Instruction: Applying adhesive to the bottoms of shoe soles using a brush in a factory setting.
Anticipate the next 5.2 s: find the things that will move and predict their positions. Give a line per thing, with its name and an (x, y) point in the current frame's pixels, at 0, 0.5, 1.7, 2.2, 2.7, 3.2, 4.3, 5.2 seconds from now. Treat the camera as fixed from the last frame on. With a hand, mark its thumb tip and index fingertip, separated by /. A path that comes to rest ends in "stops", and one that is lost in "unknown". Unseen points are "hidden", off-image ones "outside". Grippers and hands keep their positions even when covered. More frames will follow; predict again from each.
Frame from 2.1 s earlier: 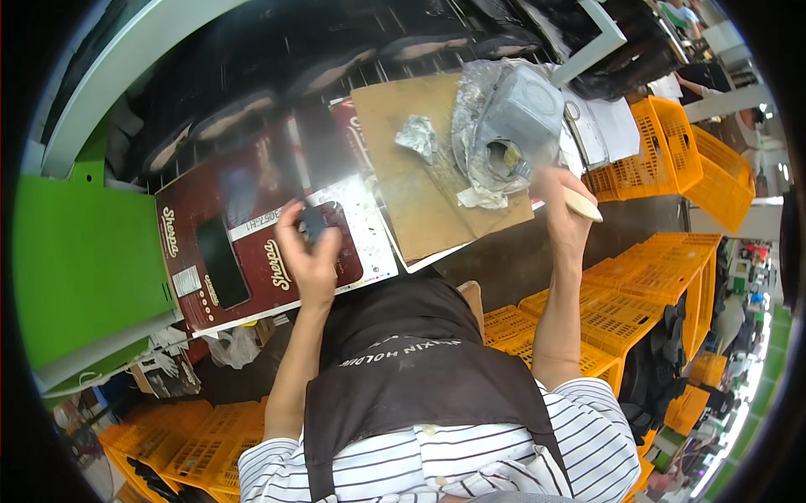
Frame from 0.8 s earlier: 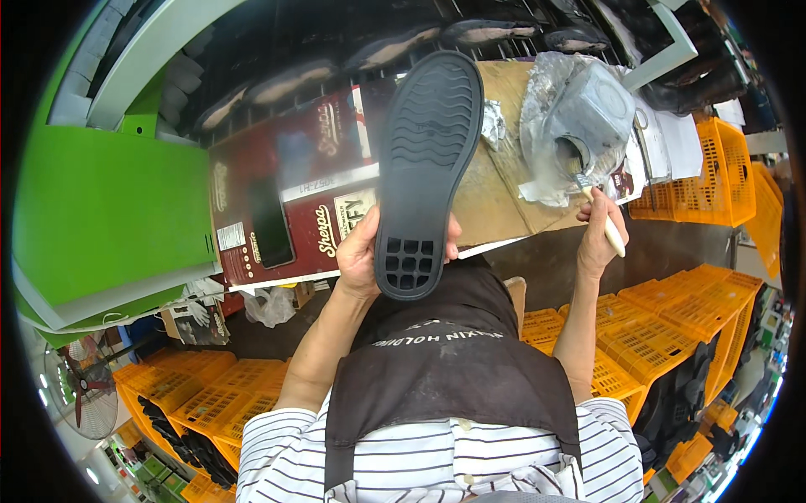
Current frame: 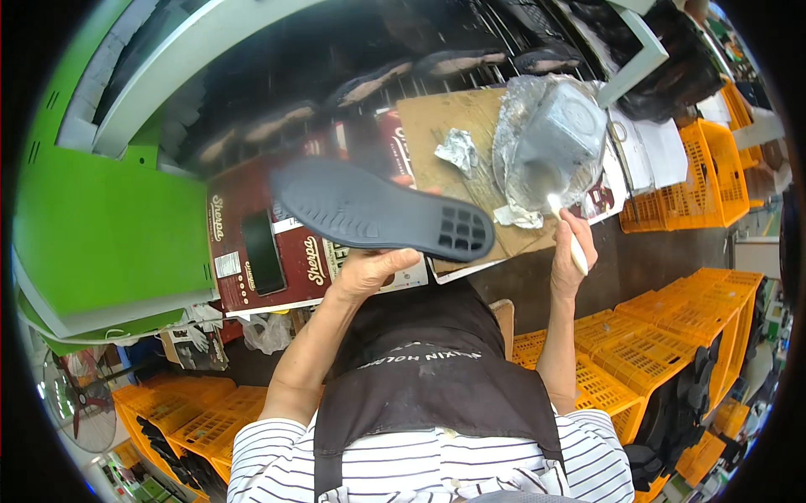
black rubber shoe sole: (378, 211) (371, 198) (408, 225) (404, 244) (379, 249) (367, 231) (388, 261) (387, 264)
white-handled glue brush: (565, 226) (565, 250) (412, 265) (429, 210) (422, 223) (405, 263) (410, 306) (412, 256)
left hand: (422, 254)/(407, 177) (408, 224)/(385, 155) (441, 253)/(446, 206) (406, 294)/(422, 241) (332, 221)/(396, 223) (324, 193)/(383, 187) (376, 231)/(402, 221) (398, 264)/(409, 267)
right hand: (562, 223)/(563, 210) (565, 252)/(566, 236) (395, 281)/(394, 251) (415, 219)/(413, 195) (408, 233)/(404, 212) (396, 278)/(388, 257) (421, 334)/(397, 302) (438, 272)/(409, 277)

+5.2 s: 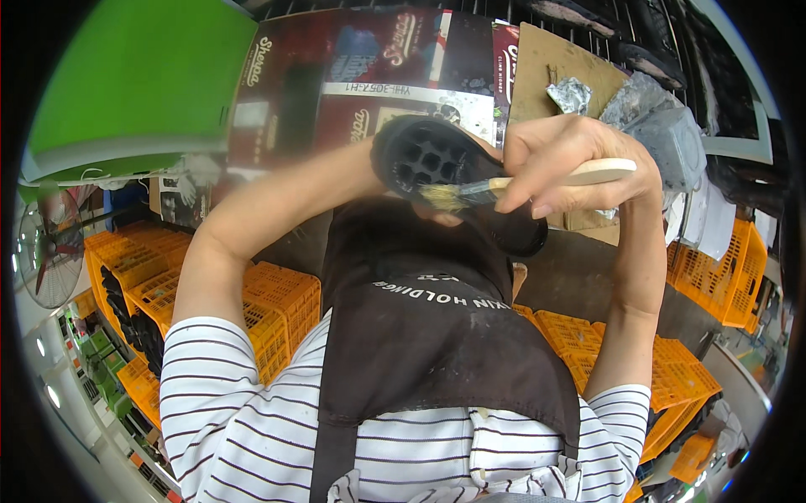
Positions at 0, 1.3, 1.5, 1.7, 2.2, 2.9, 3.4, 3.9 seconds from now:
black rubber shoe sole: (460, 176) (460, 151) (450, 156) (479, 180) (458, 142) (447, 164) (441, 164) (445, 147)
white-handled glue brush: (523, 184) (517, 183) (503, 174) (518, 141) (580, 134) (544, 145) (543, 145) (534, 149)
left hand: (477, 182)/(481, 191) (510, 198)/(517, 120) (508, 219)/(526, 182) (489, 244)/(516, 206) (423, 110)/(480, 146) (416, 113)/(475, 153) (413, 116)/(470, 159) (409, 109)/(462, 142)
right hand: (543, 217)/(510, 205) (493, 183)/(498, 156) (488, 177)/(475, 146) (509, 146)/(491, 131) (566, 151)/(559, 125) (529, 161)/(520, 135) (530, 156)/(522, 134) (513, 168)/(506, 149)

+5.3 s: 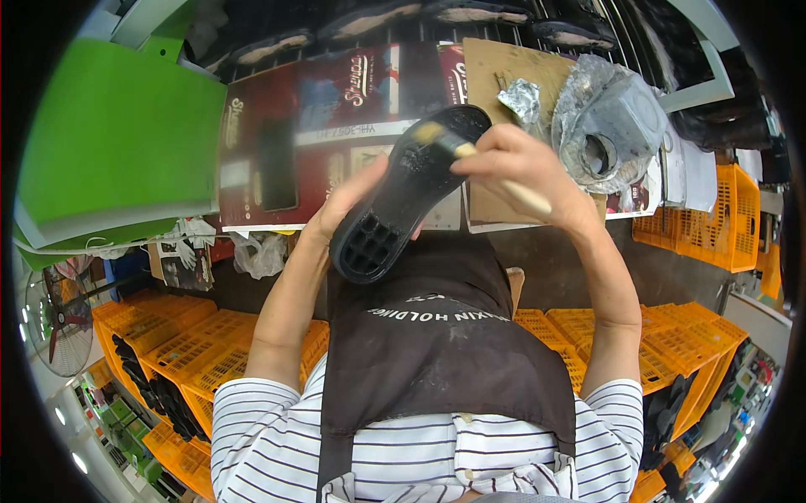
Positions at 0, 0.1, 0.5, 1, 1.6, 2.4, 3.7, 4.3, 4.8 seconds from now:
black rubber shoe sole: (407, 195) (406, 196) (400, 169) (399, 173) (390, 184) (404, 206) (390, 188) (376, 185) (386, 190)
white-handled glue brush: (481, 165) (496, 147) (439, 232) (505, 199) (534, 98) (464, 102) (556, 107) (546, 109) (529, 99)
crumpled white-grey rag: (519, 99) (519, 99) (519, 99) (519, 99) (519, 99) (453, 129) (514, 119) stops
left hand: (374, 147)/(429, 175) (377, 152)/(428, 177) (362, 132)/(418, 157) (355, 143)/(420, 176) (358, 156)/(409, 177) (377, 172)/(420, 198) (342, 157)/(405, 185) (322, 161)/(388, 185) (333, 159)/(401, 187)
right hand: (478, 180)/(462, 167) (484, 159)/(474, 144) (447, 251)/(424, 238) (499, 217)/(485, 202) (509, 114)/(505, 95) (444, 135)/(439, 113) (541, 107)/(536, 89) (529, 103)/(523, 95) (516, 112)/(515, 99)

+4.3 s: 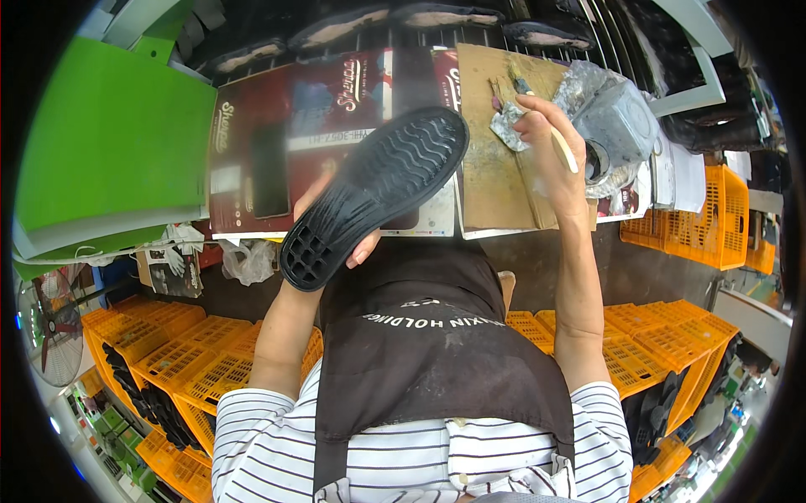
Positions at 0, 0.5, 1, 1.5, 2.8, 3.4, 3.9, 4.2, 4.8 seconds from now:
black rubber shoe sole: (371, 192) (382, 198) (403, 210) (395, 195) (402, 209) (387, 196) (390, 207) (390, 209) (399, 202)
white-handled glue brush: (543, 118) (523, 107) (489, 112) (509, 125) (497, 101) (551, 93) (473, 198) (499, 163) (487, 157)
crumpled white-grey rag: (509, 126) (512, 127) (475, 143) (487, 156) (480, 144) (511, 120) stops
left hand: (317, 168)/(384, 193) (328, 166)/(397, 195) (368, 181)/(418, 205) (350, 173)/(407, 199) (355, 175)/(417, 219) (342, 166)/(405, 194) (357, 155)/(414, 199) (362, 166)/(410, 206) (367, 172)/(415, 187)
right hand: (527, 112)/(519, 104) (511, 119)/(510, 106) (472, 127)/(472, 112) (484, 138)/(487, 126) (473, 118)/(484, 103) (533, 96)/(537, 79) (479, 219)/(460, 202) (489, 175)/(478, 158) (470, 157)/(475, 153)

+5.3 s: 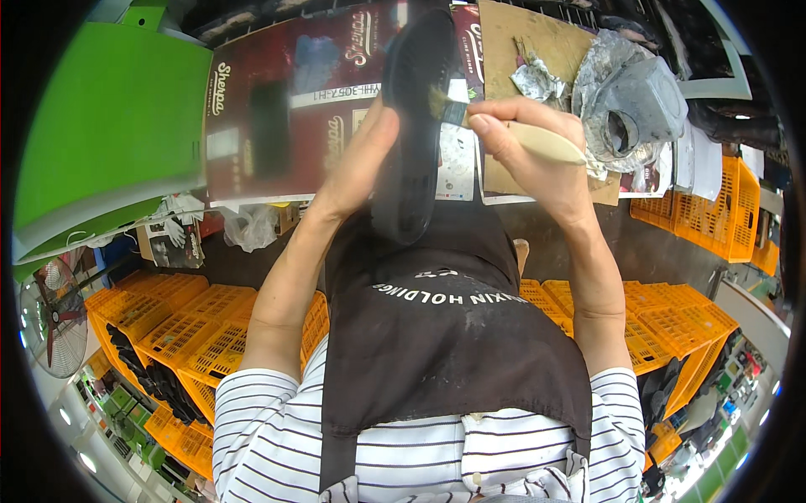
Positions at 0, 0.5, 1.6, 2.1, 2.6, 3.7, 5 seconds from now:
black rubber shoe sole: (413, 130) (388, 98) (388, 78) (415, 109) (450, 25) hidden hidden
white-handled glue brush: (504, 128) (497, 188) (517, 116) (470, 142) (617, 127) (671, 165) (645, 115)
left hand: (387, 105)/(418, 97) (354, 83)/(399, 75) (334, 76)/(416, 82) (365, 90)/(436, 114) outside/(478, 4) unknown
right hand: (475, 125)/(482, 114) (470, 185)/(472, 181) (506, 133)/(495, 118) (471, 153)/(454, 140) (623, 139)/(608, 120) (676, 162)/(672, 155) (650, 137)/(649, 142)

